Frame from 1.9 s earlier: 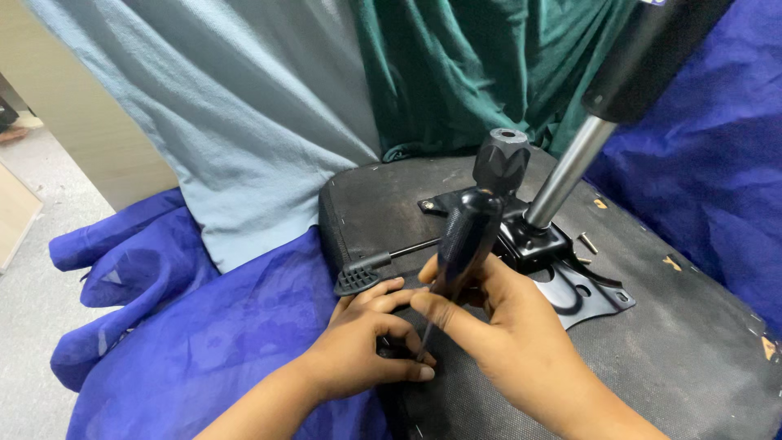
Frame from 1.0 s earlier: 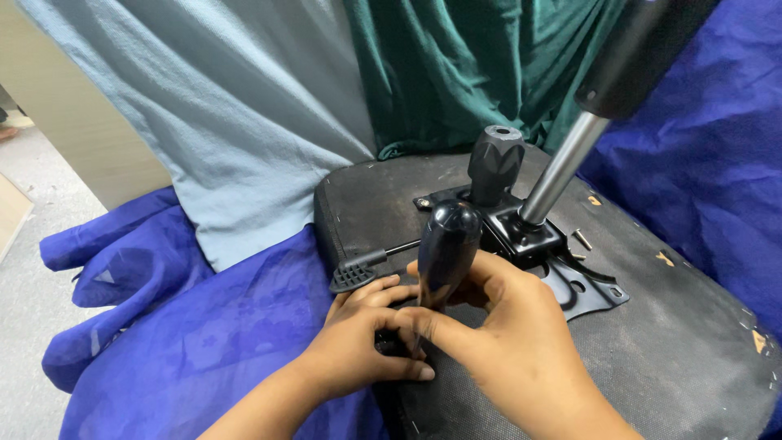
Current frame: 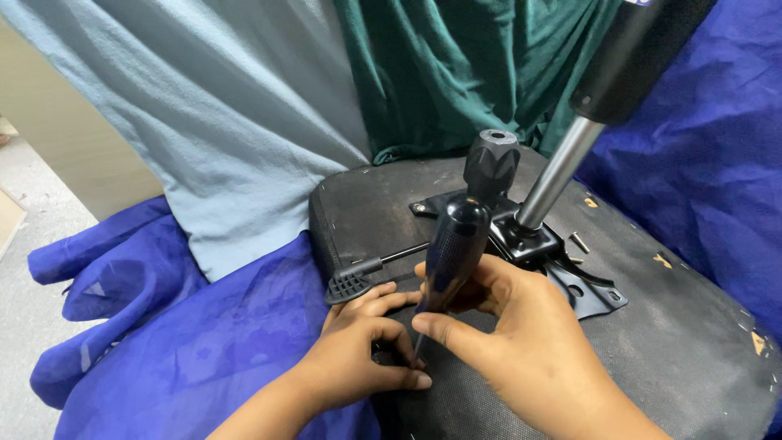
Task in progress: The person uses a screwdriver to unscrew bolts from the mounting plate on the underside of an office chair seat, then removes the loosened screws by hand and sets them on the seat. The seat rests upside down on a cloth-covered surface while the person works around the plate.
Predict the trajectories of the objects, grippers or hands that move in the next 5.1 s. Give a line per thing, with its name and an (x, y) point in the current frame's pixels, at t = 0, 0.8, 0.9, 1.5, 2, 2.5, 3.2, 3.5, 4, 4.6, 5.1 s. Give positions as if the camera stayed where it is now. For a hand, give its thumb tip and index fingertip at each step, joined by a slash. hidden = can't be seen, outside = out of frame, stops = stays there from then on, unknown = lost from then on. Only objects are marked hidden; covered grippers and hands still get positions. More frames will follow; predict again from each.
black-handled screwdriver: (442, 276) (441, 266) (446, 268) (435, 282) (441, 283) (445, 286) (452, 290) (461, 284) (450, 294) (442, 284) (455, 291)
left hand: (422, 390)/(405, 371) (428, 388)/(399, 369) (428, 389)/(399, 370) (425, 396)/(397, 372) (422, 401)/(412, 368) (423, 401)/(412, 370) (422, 400)/(413, 372) (421, 398)/(413, 370) (407, 399)/(411, 371) stops
right hand: (422, 327)/(423, 294) (430, 318)/(477, 178) (435, 303)/(485, 181) (447, 233)/(459, 187) (454, 238)/(463, 189) (466, 242)/(467, 188) (473, 231)/(464, 204) (515, 224)/(478, 199) (462, 243)/(468, 194) (444, 272)/(480, 182) (469, 247)/(481, 201)

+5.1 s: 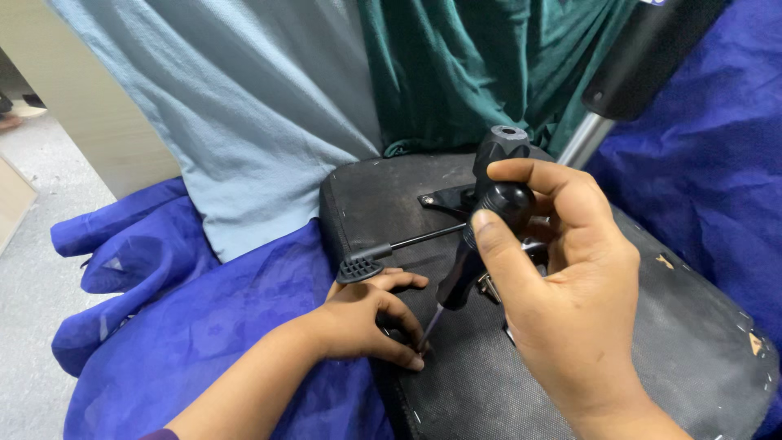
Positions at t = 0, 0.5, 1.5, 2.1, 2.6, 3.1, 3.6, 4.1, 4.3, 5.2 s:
black-handled screwdriver: (466, 268) (466, 270) (527, 286) (507, 287) (461, 274) (451, 267) (434, 268) stops
left hand: (412, 372)/(416, 349) (416, 372)/(418, 348) (421, 369)/(417, 345) (423, 370)/(414, 350) (416, 386)/(418, 349) (414, 384)/(416, 342) (427, 343)/(407, 340) (402, 299)/(412, 332) (404, 297)/(411, 339) (402, 295)/(413, 318)
right hand: (483, 222)/(497, 179) (484, 219)/(488, 173) (592, 253)/(600, 255) (553, 292)/(575, 295) (472, 325)/(477, 316) (423, 353)/(437, 332) (417, 355)/(440, 330) (420, 362)/(444, 337) (412, 368)/(443, 338) (419, 357)/(443, 331)

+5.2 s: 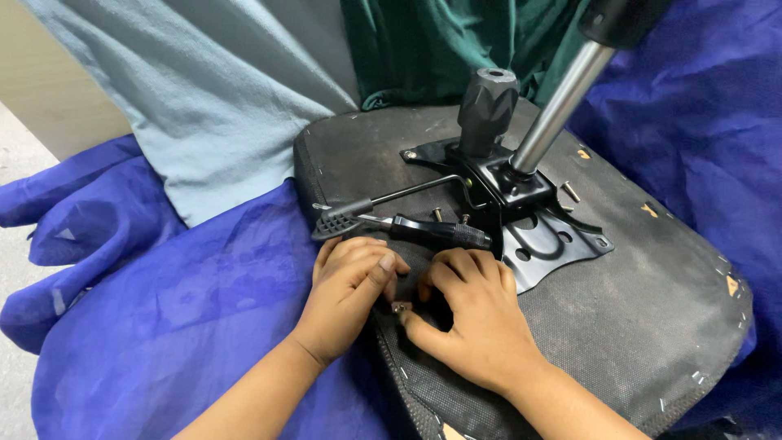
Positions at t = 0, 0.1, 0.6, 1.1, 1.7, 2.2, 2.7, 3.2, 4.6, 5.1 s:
left hand: (387, 259)/(399, 283) (385, 260)/(400, 289) (384, 267)/(405, 295) (387, 274)/(403, 290) (389, 274)/(405, 298) stops
right hand: (407, 323)/(431, 294) (399, 329)/(431, 299) (400, 327)/(435, 306) (401, 328)/(436, 305) (402, 324)/(437, 307) (404, 331)/(438, 307) (402, 329)/(437, 306) (402, 328)/(435, 303) (401, 323)/(436, 306) (401, 324)/(438, 308)

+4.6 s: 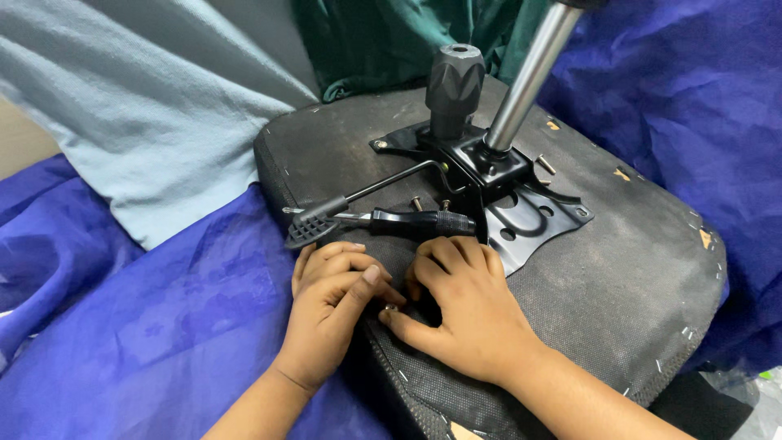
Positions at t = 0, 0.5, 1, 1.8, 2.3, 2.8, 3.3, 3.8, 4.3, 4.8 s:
left hand: (374, 275)/(393, 301) (375, 274)/(390, 300) (394, 233)/(391, 215) (362, 276)/(392, 277) (355, 271)/(380, 292) (375, 310)/(394, 299) (361, 299)/(389, 299) (367, 298)/(390, 296) (356, 295)/(386, 298) (368, 298)/(389, 299)
right hand: (389, 323)/(424, 300) (390, 325)/(427, 303) (386, 323)/(405, 300) (382, 325)/(409, 281) (402, 324)/(416, 252) (386, 326)/(413, 250) (393, 320)/(412, 254) (388, 318)/(407, 293) stops

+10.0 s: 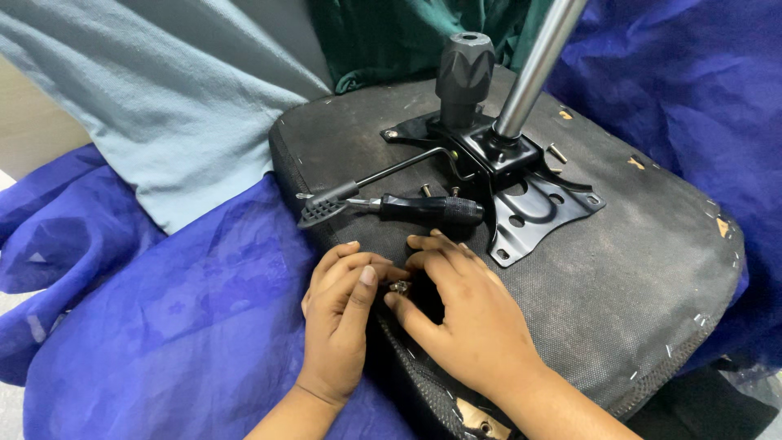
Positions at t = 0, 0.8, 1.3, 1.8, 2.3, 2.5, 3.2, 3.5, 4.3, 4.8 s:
right hand: (397, 300)/(414, 266) (402, 296)/(414, 269) (400, 295)/(414, 269) (403, 295)/(410, 271) (403, 295)/(412, 275) (399, 293)/(413, 270) (402, 291)/(409, 267) (398, 297)/(415, 281) (393, 301)/(412, 285) (397, 299)/(408, 270)

